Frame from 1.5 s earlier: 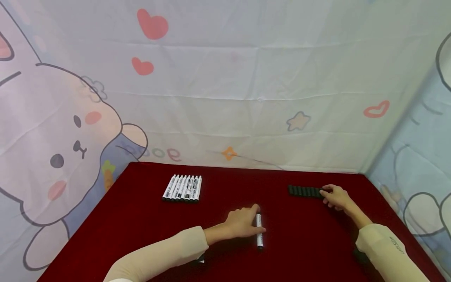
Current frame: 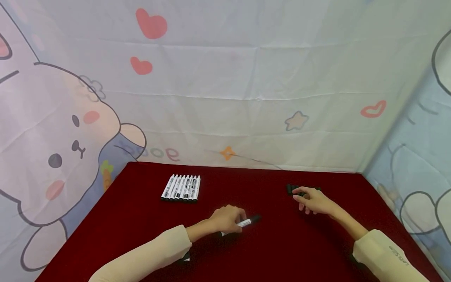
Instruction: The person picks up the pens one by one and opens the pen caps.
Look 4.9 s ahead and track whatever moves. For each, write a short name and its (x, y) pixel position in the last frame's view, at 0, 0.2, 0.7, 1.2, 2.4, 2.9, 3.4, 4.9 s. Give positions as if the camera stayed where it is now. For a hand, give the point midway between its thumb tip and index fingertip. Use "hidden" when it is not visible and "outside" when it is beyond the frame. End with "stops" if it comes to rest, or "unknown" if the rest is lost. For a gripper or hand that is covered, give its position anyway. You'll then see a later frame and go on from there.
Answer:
white marker pen: (236, 227) (234, 225) (231, 219) (238, 221) (243, 224) (244, 225) (221, 214) (199, 207)
black pen cap: (255, 219) (254, 218) (251, 216) (258, 221) (262, 226) (263, 227) (292, 221) (287, 227)
left hand: (241, 220) (238, 219) (234, 215) (240, 217) (246, 222) (246, 224) (222, 211) (202, 203)
right hand: (287, 191) (282, 193) (271, 200) (256, 215) (257, 226) (258, 228) (284, 221) (279, 224)

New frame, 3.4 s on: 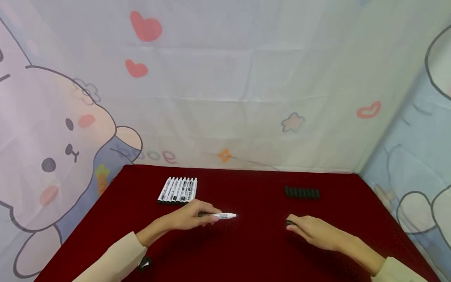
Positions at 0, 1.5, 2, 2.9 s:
white marker pen: (218, 216) (196, 210) (186, 201) (166, 177)
left hand: (219, 213) (199, 206) (190, 197) (171, 174)

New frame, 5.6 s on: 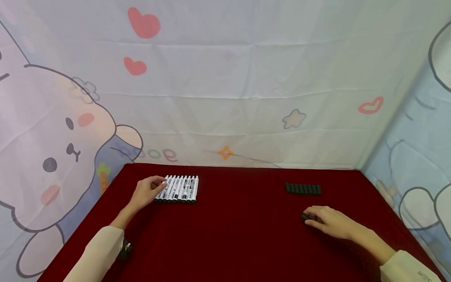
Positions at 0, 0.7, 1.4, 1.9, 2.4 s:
black pen cap: (306, 217) (321, 200) (325, 185) (325, 187) (323, 189)
left hand: (168, 180) (182, 186) (200, 199) (211, 205) (218, 208)
right hand: (297, 215) (311, 200) (317, 183) stops

